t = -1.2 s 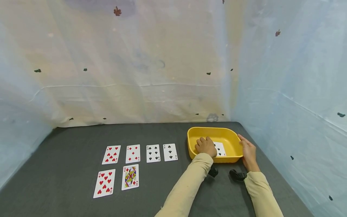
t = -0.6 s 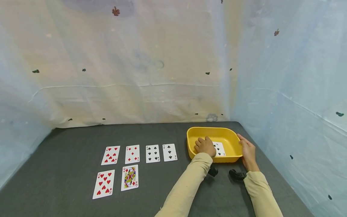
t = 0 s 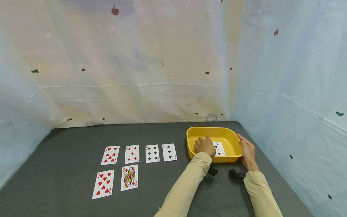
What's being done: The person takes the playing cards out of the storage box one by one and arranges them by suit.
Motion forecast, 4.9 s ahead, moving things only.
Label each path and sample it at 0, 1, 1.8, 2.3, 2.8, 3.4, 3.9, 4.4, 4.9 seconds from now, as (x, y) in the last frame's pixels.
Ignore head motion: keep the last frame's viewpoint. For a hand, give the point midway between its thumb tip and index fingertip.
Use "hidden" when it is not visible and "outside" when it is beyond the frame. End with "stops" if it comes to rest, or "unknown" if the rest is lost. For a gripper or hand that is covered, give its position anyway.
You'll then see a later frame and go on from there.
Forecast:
six of clubs playing card: (215, 146) (214, 141) (215, 139) (215, 136) (214, 135) (213, 134) (208, 132) (203, 136) (202, 135)
left hand: (209, 146) (209, 143) (214, 142) (212, 142) (213, 144) (211, 141) (207, 140) (204, 141) (203, 136)

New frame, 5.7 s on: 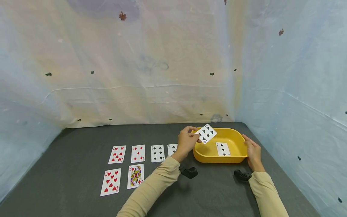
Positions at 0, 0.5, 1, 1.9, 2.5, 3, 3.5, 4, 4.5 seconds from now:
six of clubs playing card: (205, 134) (201, 133) (196, 132) (188, 141) (180, 151) (180, 161) (178, 165) (177, 169) (178, 173)
left hand: (196, 133) (192, 134) (188, 137) (179, 148) (172, 159) (171, 167) (171, 173) (171, 178) (172, 183)

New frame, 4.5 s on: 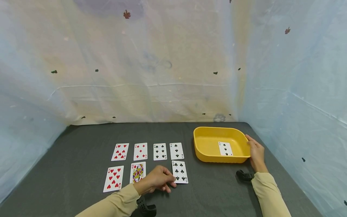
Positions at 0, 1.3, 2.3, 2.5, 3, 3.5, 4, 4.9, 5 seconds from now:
left hand: (173, 182) (181, 163) (202, 140) (205, 137) (213, 134) (219, 137) (221, 143) (224, 147) (224, 148)

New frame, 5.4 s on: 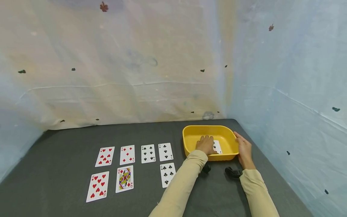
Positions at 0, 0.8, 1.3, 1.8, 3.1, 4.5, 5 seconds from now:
three of spades playing card: (216, 147) (216, 147) (215, 145) (216, 143) (214, 134) (208, 131) (197, 132)
left hand: (214, 148) (214, 149) (213, 144) (213, 138) (212, 132) (207, 129) (196, 128)

